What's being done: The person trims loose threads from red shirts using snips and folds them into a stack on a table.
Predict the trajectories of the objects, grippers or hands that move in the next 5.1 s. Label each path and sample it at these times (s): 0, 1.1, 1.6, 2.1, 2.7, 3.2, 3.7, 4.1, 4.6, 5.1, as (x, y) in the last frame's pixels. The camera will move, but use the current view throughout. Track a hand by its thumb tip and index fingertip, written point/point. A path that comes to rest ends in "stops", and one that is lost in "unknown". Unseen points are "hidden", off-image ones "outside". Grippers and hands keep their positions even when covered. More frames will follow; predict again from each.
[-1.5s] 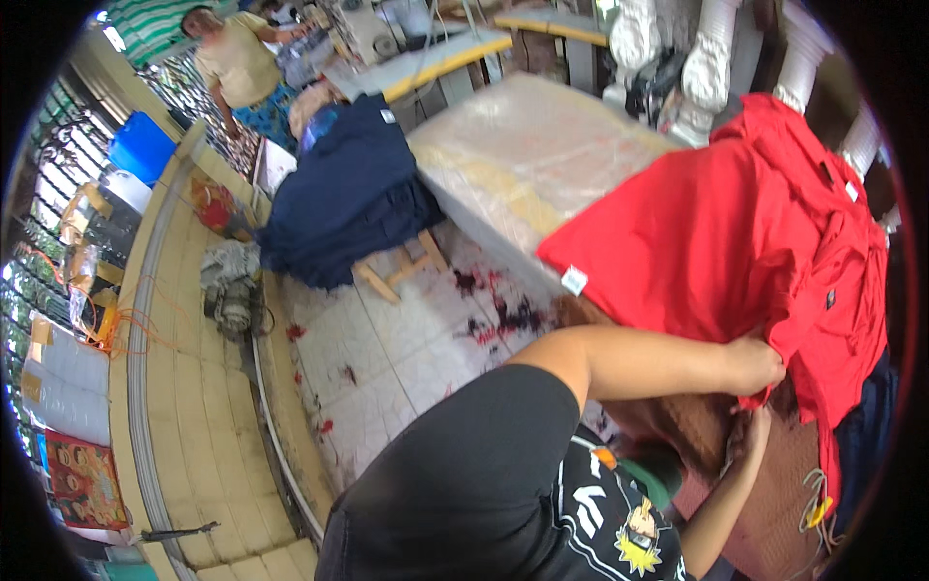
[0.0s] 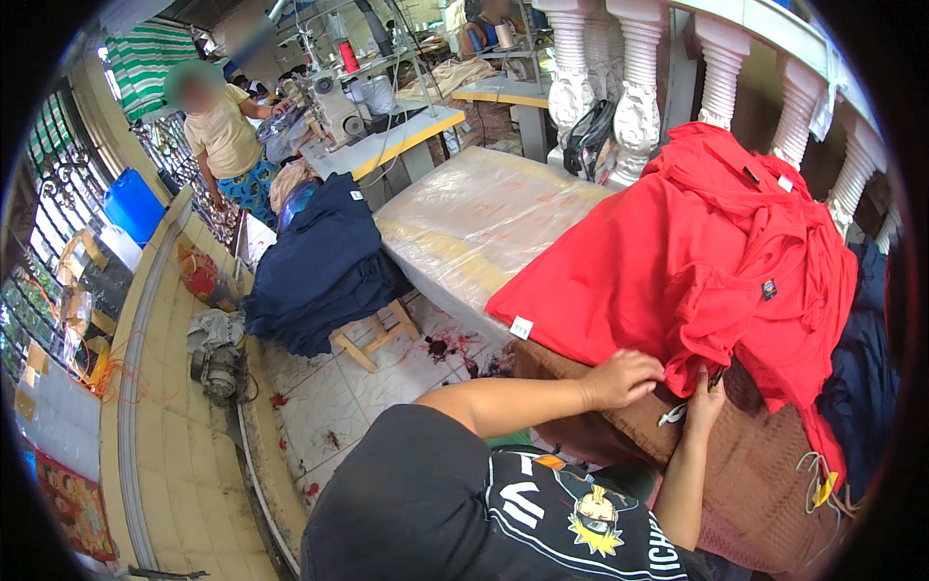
red sleeveless shirt: (733, 298) (716, 310) (736, 324) (736, 324) (785, 340) (778, 294) (732, 316) (680, 373) stops
yellow-handled thread snips: (716, 379) (754, 408) (763, 444) (770, 498) (828, 413) hidden (883, 366) (778, 457) (735, 427) (681, 391)
left hand: (651, 389)/(659, 371) (676, 269)/(677, 236) (362, 573)/outside (652, 426)/(687, 400) (776, 365)/(770, 346) (740, 216)/(698, 154) (639, 218)/(645, 154) (571, 387)/(576, 372) (649, 363)/(659, 352) (644, 383)/(651, 372)
right hand: (703, 367)/(705, 357) (741, 387)/(738, 381) outside (727, 527)/(727, 502) (818, 392)/(814, 391) unknown

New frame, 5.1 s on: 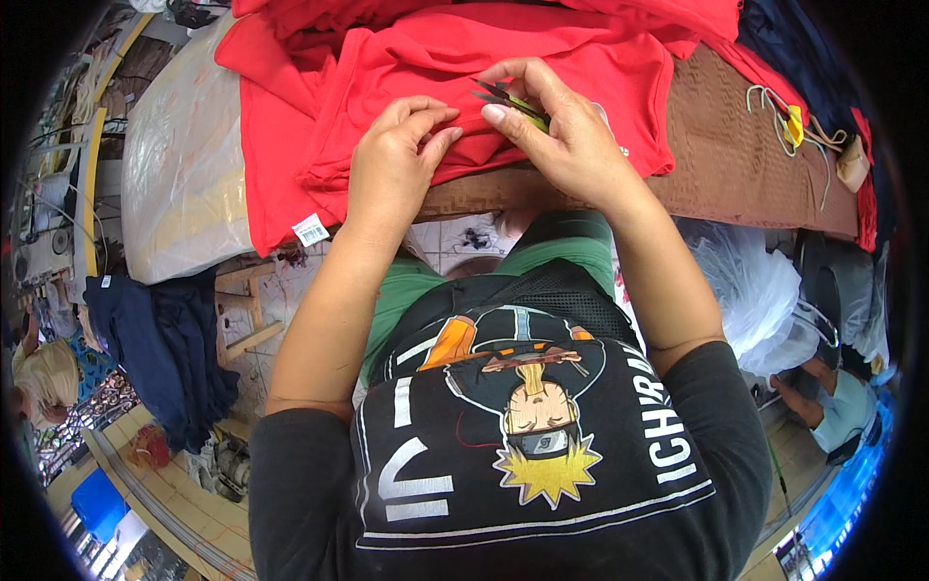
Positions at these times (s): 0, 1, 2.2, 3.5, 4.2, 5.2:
red sleeveless shirt: (486, 80) (457, 99) (480, 86) (490, 82) (480, 85) (479, 86)
yellow-handled thread snips: (515, 106) (520, 107) (517, 119) (511, 114) (522, 134) (521, 128)
left hand: (453, 132)/(451, 112) (191, 237)/(280, 207) (449, 146)/(441, 108) (454, 115)/(454, 113) (451, 116)/(455, 112) (460, 119)/(461, 117)
right hand: (486, 120)/(495, 86) (504, 116)/(509, 91) (476, 131)/(479, 133) (487, 126)/(478, 120) (509, 152)/(503, 124) (507, 147)/(504, 127)

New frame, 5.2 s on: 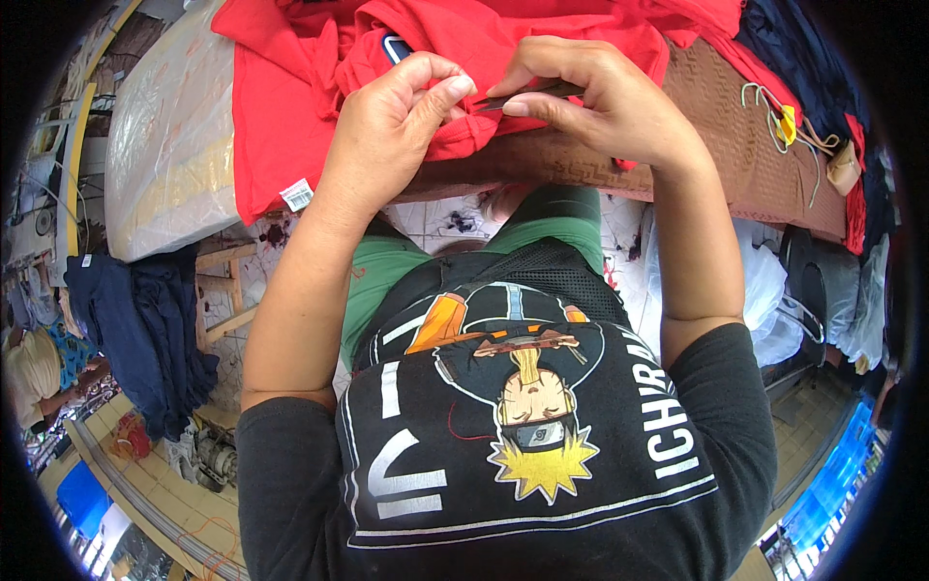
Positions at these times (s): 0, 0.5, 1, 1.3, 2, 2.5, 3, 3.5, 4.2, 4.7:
red sleeveless shirt: (486, 51) (485, 52) (486, 74) (485, 72) (486, 56) (490, 56) (490, 64) (487, 62) (466, 76) (470, 81)
yellow-handled thread snips: (525, 94) (521, 104) (544, 100) (515, 108) (528, 96) (529, 103) (541, 110) (490, 131) (497, 152) (520, 152)
left hand: (464, 83)/(464, 84) (462, 89)/(463, 91) (354, 154)/(348, 149) (399, 101)/(393, 80) (464, 132)/(429, 100) (434, 104)/(432, 89) (442, 110)/(439, 103) (453, 115)/(439, 104) (419, 173)/(394, 161) (373, 166)/(372, 145)
right hand: (511, 112)/(508, 93) (506, 121)/(502, 98) (494, 111)/(530, 139) (464, 127)/(481, 151) (475, 90)/(468, 120) (482, 101)/(467, 127) (515, 123)/(518, 104) (483, 148)/(491, 123) (485, 153)/(469, 129) (513, 156)/(496, 129)

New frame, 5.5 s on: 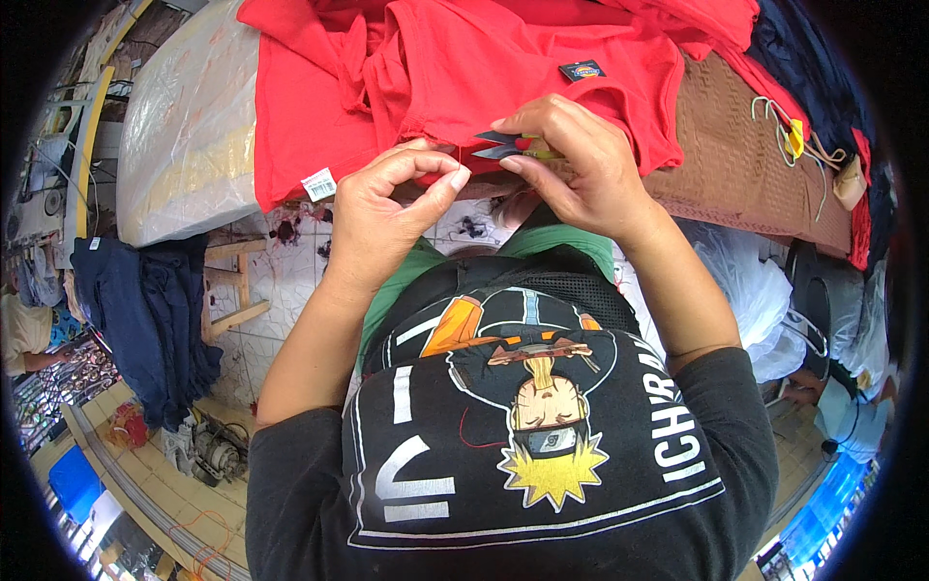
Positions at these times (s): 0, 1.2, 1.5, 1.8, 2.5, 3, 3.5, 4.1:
yellow-handled thread snips: (517, 147) (520, 133) (511, 137) (510, 121) (499, 123) (569, 68) (547, 109) (566, 120)
left hand: (458, 182)/(451, 171) (432, 123)/(428, 112) (443, 98)/(443, 101) (442, 95)/(450, 98) (454, 96)/(459, 96) (253, 192)/(273, 177) (427, 165)/(405, 154) (367, 224)/(334, 178)
right hand: (508, 162)/(511, 129) (492, 142)/(488, 126) (482, 148)/(477, 135) (496, 129)/(493, 115) (486, 131)/(491, 119) (561, 81)/(554, 63) (519, 124)/(525, 90) (527, 115)/(530, 104)

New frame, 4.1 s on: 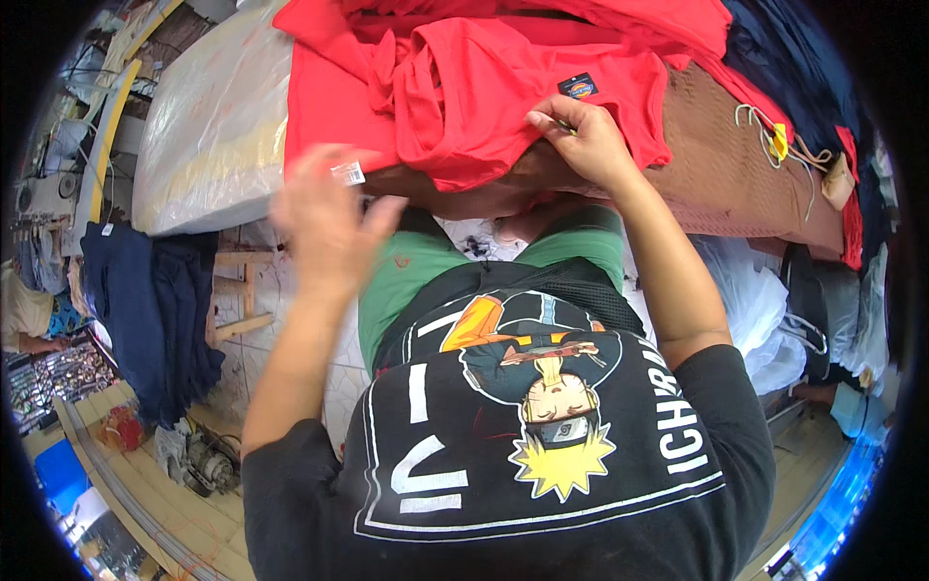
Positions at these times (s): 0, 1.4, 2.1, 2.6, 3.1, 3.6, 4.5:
red sleeveless shirt: (501, 84) (539, 77) (510, 82) (542, 91) (515, 96) (517, 80) (514, 81)
yellow-handled thread snips: (563, 126) (692, 69) (624, 73) (665, 122) (604, 114) (529, 135) (517, 146)
left hand: (386, 214)/(361, 165) (572, 195)/(593, 164) (379, 54)/(393, 28) (459, 87)/(450, 70) (312, 219)/(309, 215) (439, 115)/(431, 107) (375, 233)/(372, 228)
right hand: (530, 122)/(532, 113) (688, 73)/(673, 61) (624, 76)/(618, 53) (647, 122)/(640, 102) (582, 108)/(582, 100) (511, 138)/(504, 114) (507, 148)/(489, 129)

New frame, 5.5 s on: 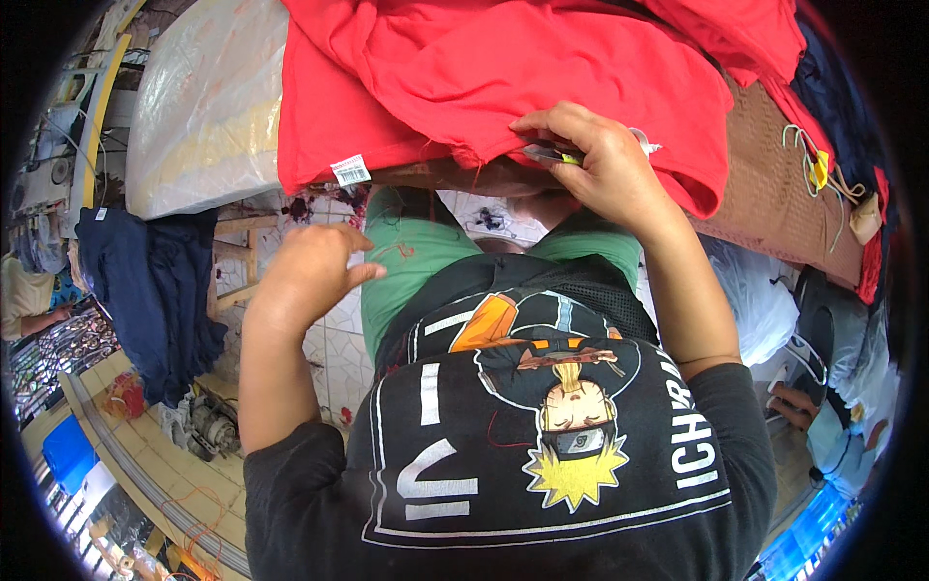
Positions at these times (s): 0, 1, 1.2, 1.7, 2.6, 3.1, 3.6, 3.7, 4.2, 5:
red sleeveless shirt: (552, 80) (546, 79) (545, 78) (544, 71) (559, 57) (552, 60) (529, 54) (529, 54) (560, 79) (559, 65)
yellow-handled thread snips: (553, 155) (470, 148) (463, 148) (490, 126) (476, 124) (485, 134) (483, 118) (511, 90) (536, 145) (536, 133)
left hand: (373, 259)/(365, 239) (433, 171)/(426, 158) (432, 170)/(426, 158) (427, 181)/(425, 171) (420, 159)/(422, 154) (413, 169)/(411, 160) (375, 224)/(359, 223) (375, 207)/(347, 216) (429, 127)/(441, 132) (444, 127)/(418, 93)
right hand: (550, 158)/(524, 127) (477, 159)/(473, 140) (471, 159)/(467, 140) (477, 140)/(473, 116) (500, 132)/(489, 112) (507, 150)/(496, 125) (505, 134)/(502, 110) (516, 117)/(516, 88) (488, 148)/(483, 124) (475, 132)/(465, 111)

